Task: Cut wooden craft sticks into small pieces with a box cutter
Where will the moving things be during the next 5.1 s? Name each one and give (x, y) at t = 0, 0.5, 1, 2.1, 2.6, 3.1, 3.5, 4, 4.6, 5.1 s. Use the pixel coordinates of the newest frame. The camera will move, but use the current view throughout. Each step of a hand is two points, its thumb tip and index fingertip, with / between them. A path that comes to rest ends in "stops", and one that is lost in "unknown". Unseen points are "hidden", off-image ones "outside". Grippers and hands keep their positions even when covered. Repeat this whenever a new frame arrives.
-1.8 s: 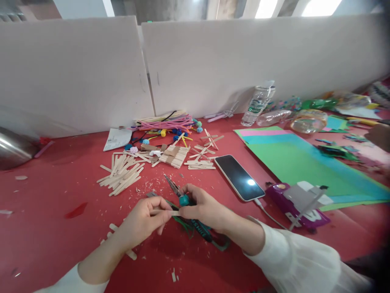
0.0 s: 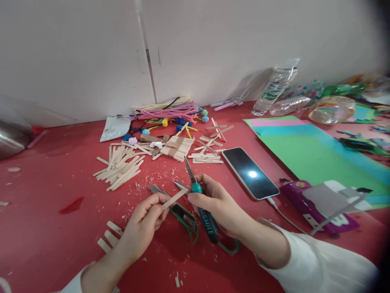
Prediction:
wooden craft stick: (172, 200) (175, 214) (178, 207) (195, 236) (181, 189) (165, 170) (168, 179) (170, 180) (169, 182) (164, 176)
teal-handled pliers: (197, 192) (195, 198) (200, 193) (187, 202) (195, 197) (187, 221) (187, 227) (192, 229) (189, 227) (189, 216)
left hand: (167, 206)/(170, 211) (173, 217)/(177, 224) (175, 207)/(175, 221) (186, 232)/(188, 252) (175, 193)/(176, 210) (161, 175)/(157, 191) (162, 179)/(154, 198) (163, 182)/(157, 201) (170, 186)/(166, 199) (161, 179)/(159, 195)
right hand: (187, 194)/(193, 188) (185, 204)/(191, 193) (188, 195)/(197, 187) (178, 207)/(186, 199) (186, 202)/(185, 192) (181, 257)/(174, 218) (180, 254)/(175, 216) (187, 254)/(178, 220) (186, 249)/(176, 227) (191, 235)/(179, 207)

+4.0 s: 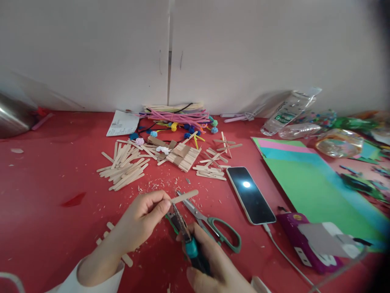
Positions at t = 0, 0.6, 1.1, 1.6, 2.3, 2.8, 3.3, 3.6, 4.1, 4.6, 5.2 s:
wooden craft stick: (179, 199) (177, 199) (174, 194) (176, 192) (172, 185) (176, 192) stops
teal-handled pliers: (191, 247) (190, 246) (189, 232) (191, 235) stops
left hand: (172, 200)/(164, 217) (178, 205)/(173, 216) (171, 198)/(167, 211) (167, 194)/(160, 213) (168, 192)/(159, 207) (168, 192)/(161, 210) (168, 194)/(160, 212) stops
right hand: (186, 273)/(178, 234) (186, 270)/(178, 244) (190, 252)/(181, 221) (194, 258)/(187, 247) (197, 269)/(186, 251) (199, 267)/(184, 248) (199, 266)/(183, 246) (198, 264)/(180, 241) (197, 264)/(186, 248) (198, 266)/(186, 249) (197, 259)/(187, 246)

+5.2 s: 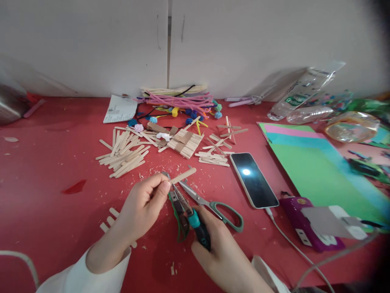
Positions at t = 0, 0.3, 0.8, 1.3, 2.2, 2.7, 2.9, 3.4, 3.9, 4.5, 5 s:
wooden craft stick: (177, 179) (178, 179) (176, 178) (177, 178) (177, 179) (171, 174) (173, 175) (177, 174) (182, 181) (195, 214) (194, 205)
teal-handled pliers: (194, 220) (193, 219) (193, 219) (193, 219) (193, 218) (187, 212) (188, 211) (188, 209) (193, 216) (203, 243) (202, 242)
left hand: (169, 181)/(161, 201) (170, 181)/(163, 199) (167, 183)/(163, 197) (168, 181)/(164, 197) (169, 181)/(165, 197) (163, 178)/(163, 190) (167, 180)/(164, 190) (174, 180)/(176, 172) (182, 191)/(184, 178) (185, 217)/(178, 234) (184, 209)/(179, 227)
right hand: (199, 241)/(189, 230) (199, 242)/(191, 232) (199, 242)/(191, 232) (199, 244)/(190, 227) (198, 241)/(191, 229) (192, 235)/(188, 225) (193, 236)/(187, 227) (191, 234)/(184, 219) (192, 233)/(194, 231) (203, 268)/(195, 237) (207, 269)/(197, 236)

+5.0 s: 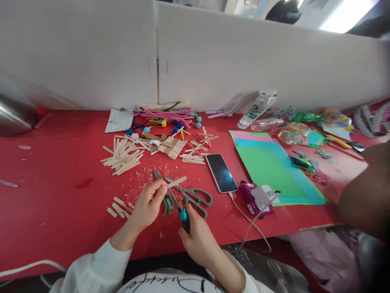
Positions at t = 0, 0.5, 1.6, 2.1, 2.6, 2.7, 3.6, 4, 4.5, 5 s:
wooden craft stick: (174, 184) (153, 171) (153, 204) (148, 205) (167, 198) stops
teal-handled pliers: (183, 215) (195, 212) (202, 182) stops
green and black box cutter: (166, 195) (166, 195) (164, 189) (167, 190) (175, 214) stops
left hand: (167, 185)/(164, 197) (154, 178)/(152, 187) (147, 204)/(149, 208) (141, 206)/(144, 210) (160, 200)/(161, 205) stops
right hand: (183, 227)/(178, 209) (195, 223)/(191, 207) (166, 194)/(169, 188) (168, 197)/(170, 192) (179, 228)/(174, 210) (180, 229)/(174, 211) stops

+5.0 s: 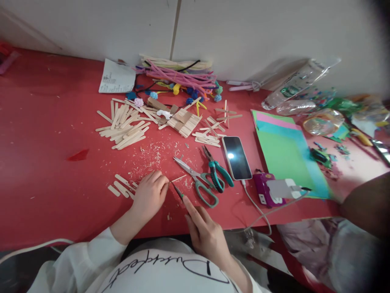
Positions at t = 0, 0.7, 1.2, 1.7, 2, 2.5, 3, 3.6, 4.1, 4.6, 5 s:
green and black box cutter: (183, 199) (182, 196) (182, 197) (182, 194) (181, 194) (184, 196) (180, 192) (193, 198) stops
left hand: (166, 181)/(167, 187) (165, 181)/(166, 188) (166, 182)/(166, 189) (168, 182)/(165, 190) (167, 182)/(165, 190) (167, 182)/(164, 191) (170, 182)/(165, 190) (171, 183)/(165, 188) (174, 189)/(171, 185) (173, 183)/(170, 187) (173, 182)/(171, 185)
right hand: (190, 217)/(186, 196) (191, 217)/(184, 193) (191, 218)/(184, 194) (192, 216)/(184, 189) (191, 216)/(182, 190) (194, 219)/(188, 192) (189, 217)/(179, 191) (198, 213)/(193, 192) (194, 215)/(189, 195) stops

